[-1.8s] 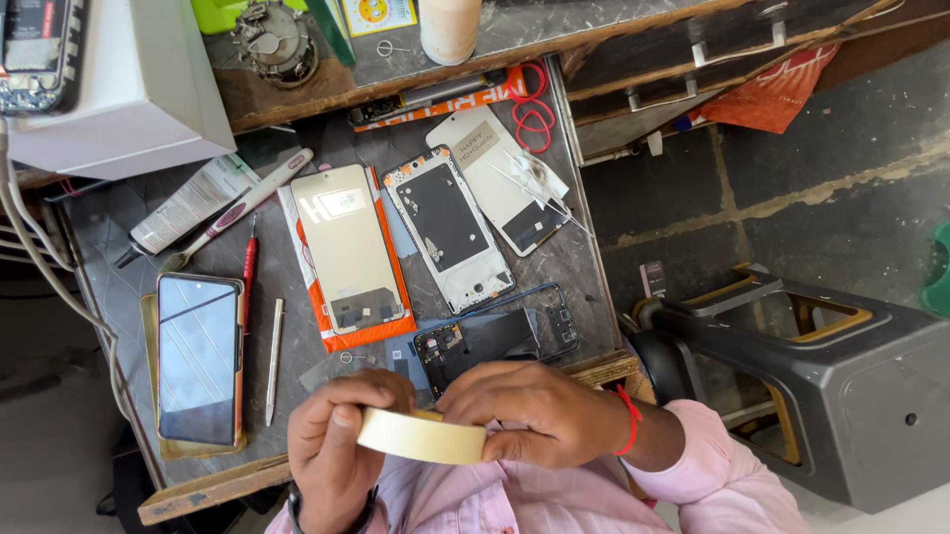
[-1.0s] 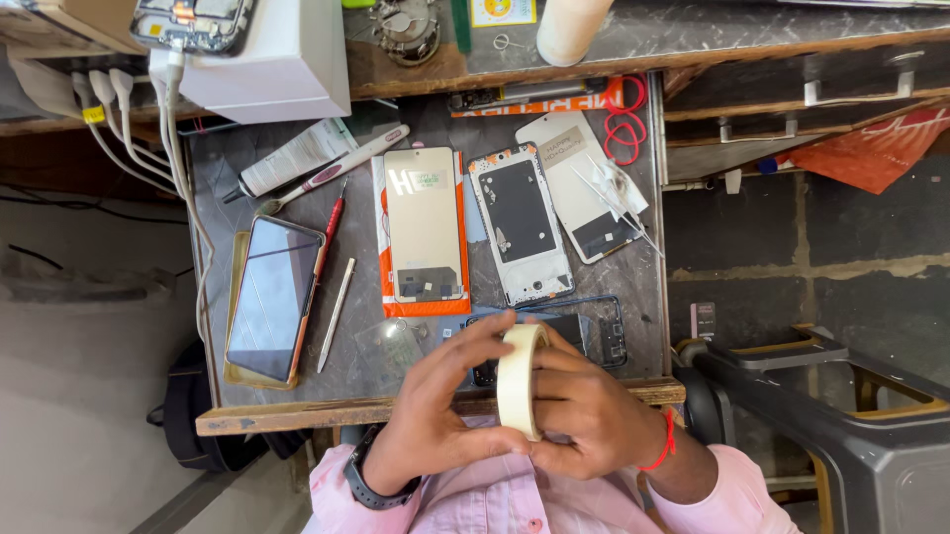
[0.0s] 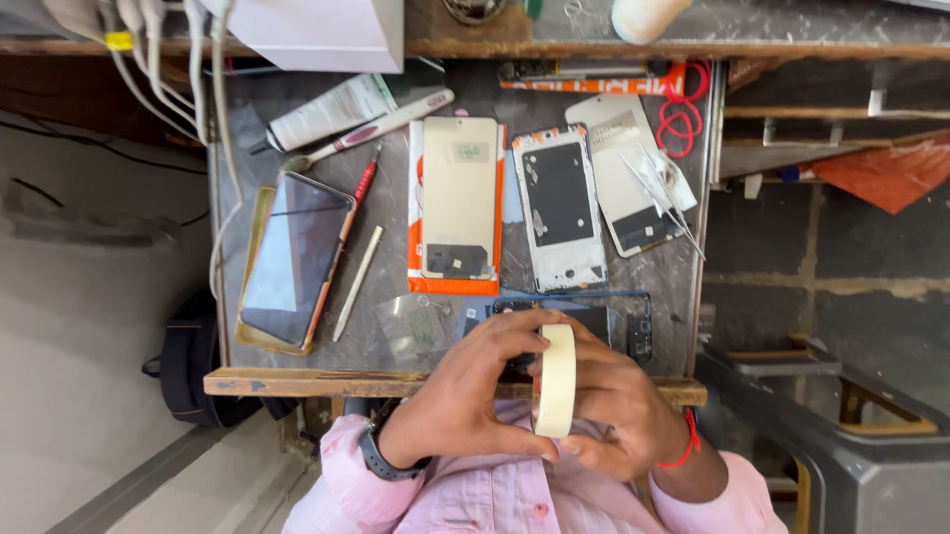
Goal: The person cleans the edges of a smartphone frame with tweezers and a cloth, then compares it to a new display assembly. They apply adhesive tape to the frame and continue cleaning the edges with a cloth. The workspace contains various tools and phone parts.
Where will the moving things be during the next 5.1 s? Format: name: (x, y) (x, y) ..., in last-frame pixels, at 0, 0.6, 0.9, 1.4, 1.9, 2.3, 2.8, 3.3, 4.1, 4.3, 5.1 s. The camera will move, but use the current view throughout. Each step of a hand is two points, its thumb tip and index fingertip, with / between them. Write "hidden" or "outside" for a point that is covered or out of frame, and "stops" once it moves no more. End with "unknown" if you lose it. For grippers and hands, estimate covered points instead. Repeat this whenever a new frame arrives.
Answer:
roll of masking tape: (555, 381) (532, 402) (522, 413) (524, 401) (534, 398) (535, 400) (539, 404) (515, 480) (549, 376) (569, 357) (592, 322)
left hand: (556, 458)/(552, 342) (548, 477)/(544, 353) (544, 461)/(539, 377) (518, 416)/(518, 387) (519, 403)/(516, 383) (520, 398)/(507, 377) (517, 421)/(516, 372) (509, 463)/(528, 460) (523, 366)/(515, 359) (530, 373)/(519, 365) (539, 346)/(528, 306)
right hand: (567, 441)/(546, 407) (566, 463)/(548, 417) (563, 465)/(544, 412) (546, 452)/(547, 390) (541, 443)/(547, 378) (540, 439)/(544, 405) (537, 446)/(541, 416) (592, 456)/(562, 405) (538, 377)/(559, 350) (547, 364)/(565, 336) (564, 328)/(569, 331)

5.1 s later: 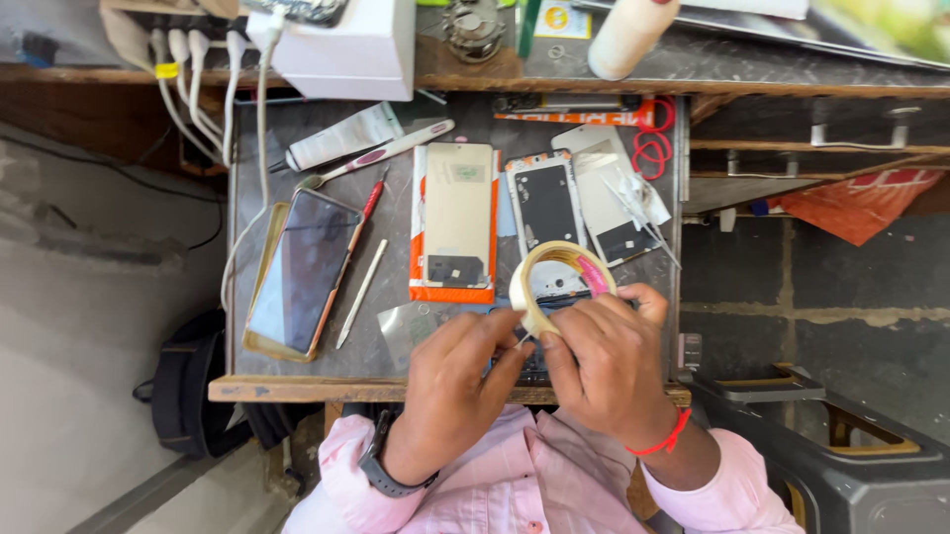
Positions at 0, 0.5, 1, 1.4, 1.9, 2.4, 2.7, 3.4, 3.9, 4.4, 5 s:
roll of masking tape: (563, 291) (603, 296) (842, 44) outside outside stops
small strip of masking tape: hidden hidden (501, 326) (503, 318) (545, 342) (569, 360) (555, 373) (554, 370) (550, 357) (569, 351) (557, 332)
small strip of masking tape: hidden hidden hidden hidden hidden hidden hidden hidden hidden (410, 380) (495, 16)
left hand: (525, 347)/(514, 309) (569, 366)/(583, 347) (492, 331)/(488, 323) (498, 333)/(492, 323) (547, 354)/(533, 342) (538, 366)/(528, 333) (548, 362)/(546, 355) (544, 357)/(540, 355) (537, 348)/(537, 344) (403, 380)/(397, 369) (502, 31)/(486, 15)
right hand: (548, 329)/(553, 333) (600, 344)/(600, 339) (815, 95)/(819, 85) (829, 13)/outside (561, 336)/(557, 327) (589, 341)/(592, 336) (568, 365)/(578, 353) (560, 360)/(571, 356) (565, 363)/(578, 358) (576, 345)/(587, 338) (564, 328)/(569, 323)

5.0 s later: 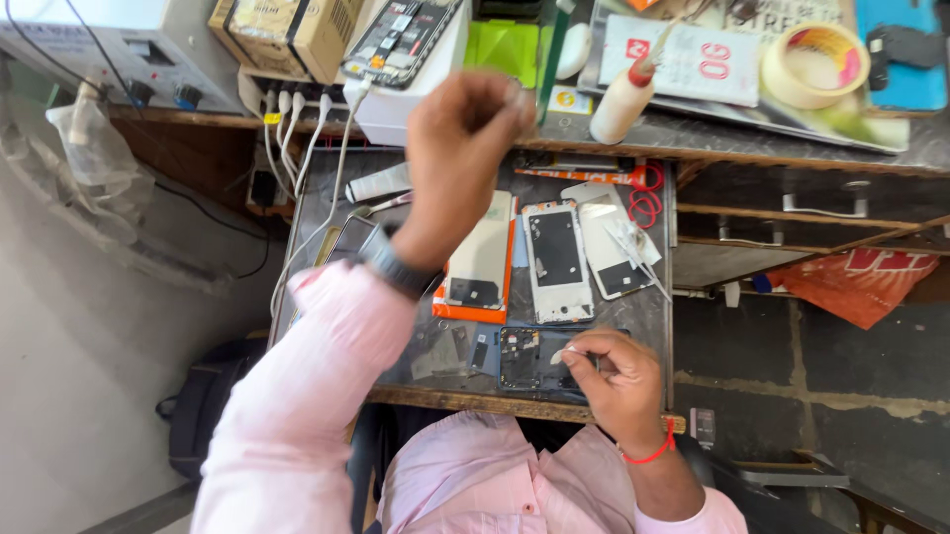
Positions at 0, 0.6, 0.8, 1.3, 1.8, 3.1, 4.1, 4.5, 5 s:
phone display assembly: (482, 258) (482, 258) (482, 258) (482, 258) (482, 258) (482, 258) (498, 251) (499, 274) (504, 271)
small strip of masking tape: (560, 356) (564, 370) (564, 367) (564, 368) (564, 364) (539, 360) (428, 374) (413, 387) (416, 388)
small strip of masking tape: (518, 98) (557, 13) (559, 4) outside (574, 1) hidden hidden hidden hidden
left hand: (523, 108)/(512, 97) (560, 13)/(540, 6) (552, 18)/(543, 2) (564, 9)/outside (567, 8)/outside (531, 362)/(544, 337) (419, 369)/(406, 334) (405, 382)/(407, 370) (406, 384)/(411, 374)
right hand: (566, 354)/(571, 349) (563, 362)/(571, 357) (565, 362)/(573, 357) (565, 361)/(573, 356) (567, 358)/(573, 353) (541, 377)/(545, 319) (493, 283)/(453, 275) (510, 319)/(439, 299) (497, 302)/(458, 296)

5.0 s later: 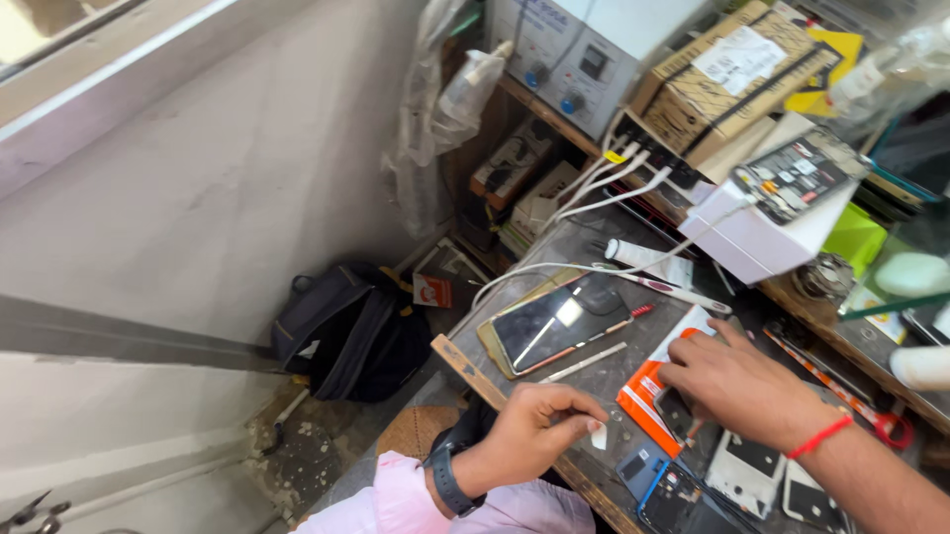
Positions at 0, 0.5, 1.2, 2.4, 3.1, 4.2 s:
phone display assembly: (701, 383) (704, 373) (709, 429) (717, 446) (725, 452) (733, 455)
small strip of masking tape: (600, 435) (605, 421) (764, 441) (738, 448) (744, 452) (751, 455)
left hand: (593, 424)/(601, 419) (597, 409)/(603, 407) (742, 428)/(751, 419) (753, 441)/(757, 434) (757, 448)/(763, 439) (750, 446)/(765, 439)
right hand: (699, 412)/(666, 379) (710, 390)/(707, 374) (702, 440)/(697, 417) (726, 461)/(697, 427) (735, 462)/(702, 432) (756, 471)/(716, 432)

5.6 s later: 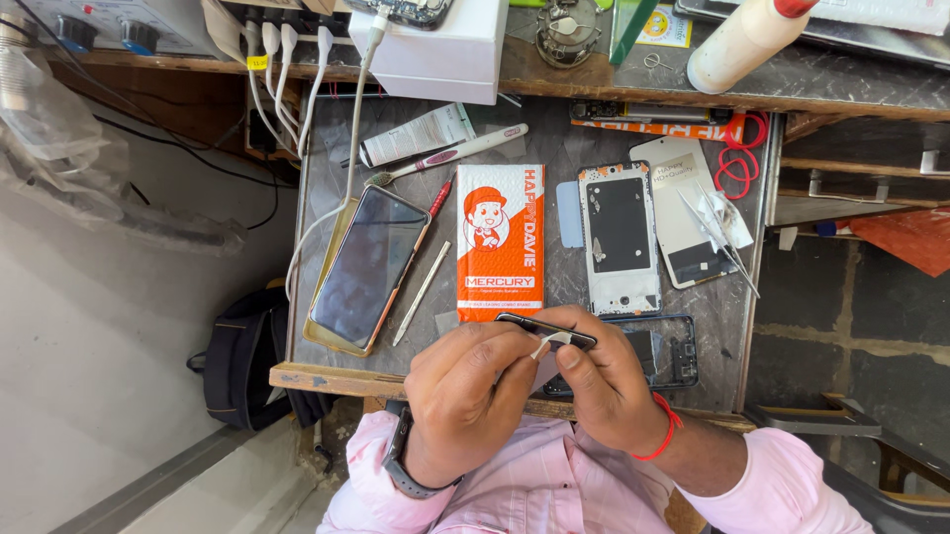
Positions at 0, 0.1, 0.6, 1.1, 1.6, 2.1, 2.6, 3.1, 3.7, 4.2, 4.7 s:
phone display assembly: (542, 347) (542, 347) (544, 349) (544, 349) (542, 352) (542, 356) (542, 358) (544, 361) (540, 367) stops
left hand: (533, 345)/(526, 338) (533, 344)/(528, 340) (533, 347)/(528, 341) (538, 339)/(526, 333) (528, 335)/(517, 327) (525, 334)/(513, 331) (527, 332)/(511, 332) (526, 336)/(510, 336) (528, 337)/(492, 352) (522, 345)/(490, 333) (510, 349)/(522, 335)

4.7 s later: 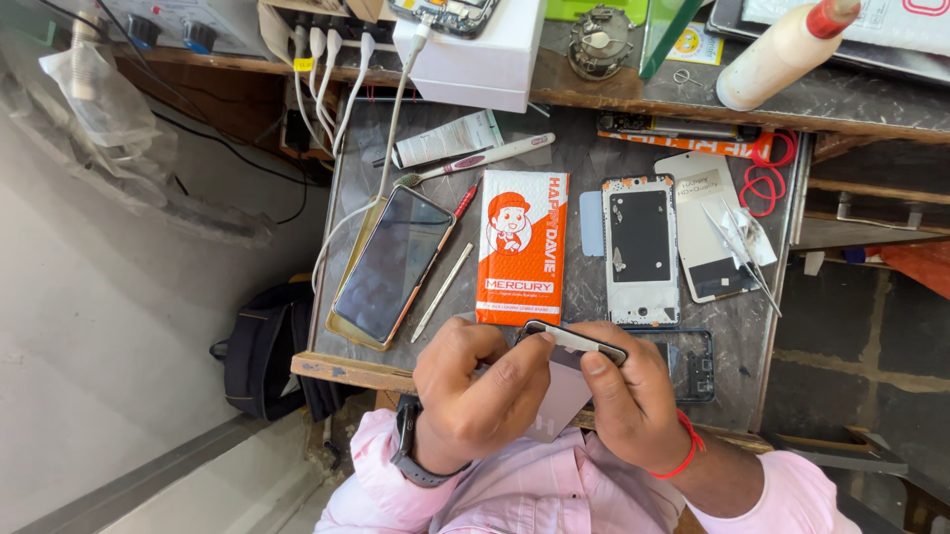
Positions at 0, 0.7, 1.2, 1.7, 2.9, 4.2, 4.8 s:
phone display assembly: (563, 375) (561, 391) (560, 395) (562, 397) (562, 397) (531, 380) (538, 380)
small strip of masking tape: (573, 343) (571, 351) (568, 353) (569, 356) (554, 355) (547, 340) (554, 347)
left hand: (532, 349)/(545, 335) (530, 357)/(544, 339) (528, 360)/(545, 343) (540, 361)/(554, 344) (541, 389)/(572, 366) (544, 371)/(529, 332) (554, 353)/(546, 333)
right hand: (589, 353)/(559, 339) (581, 363)/(556, 337) (577, 365)/(553, 341) (570, 364)/(551, 343) (562, 374)/(550, 346) (547, 392)/(540, 326) (550, 391)/(538, 326)

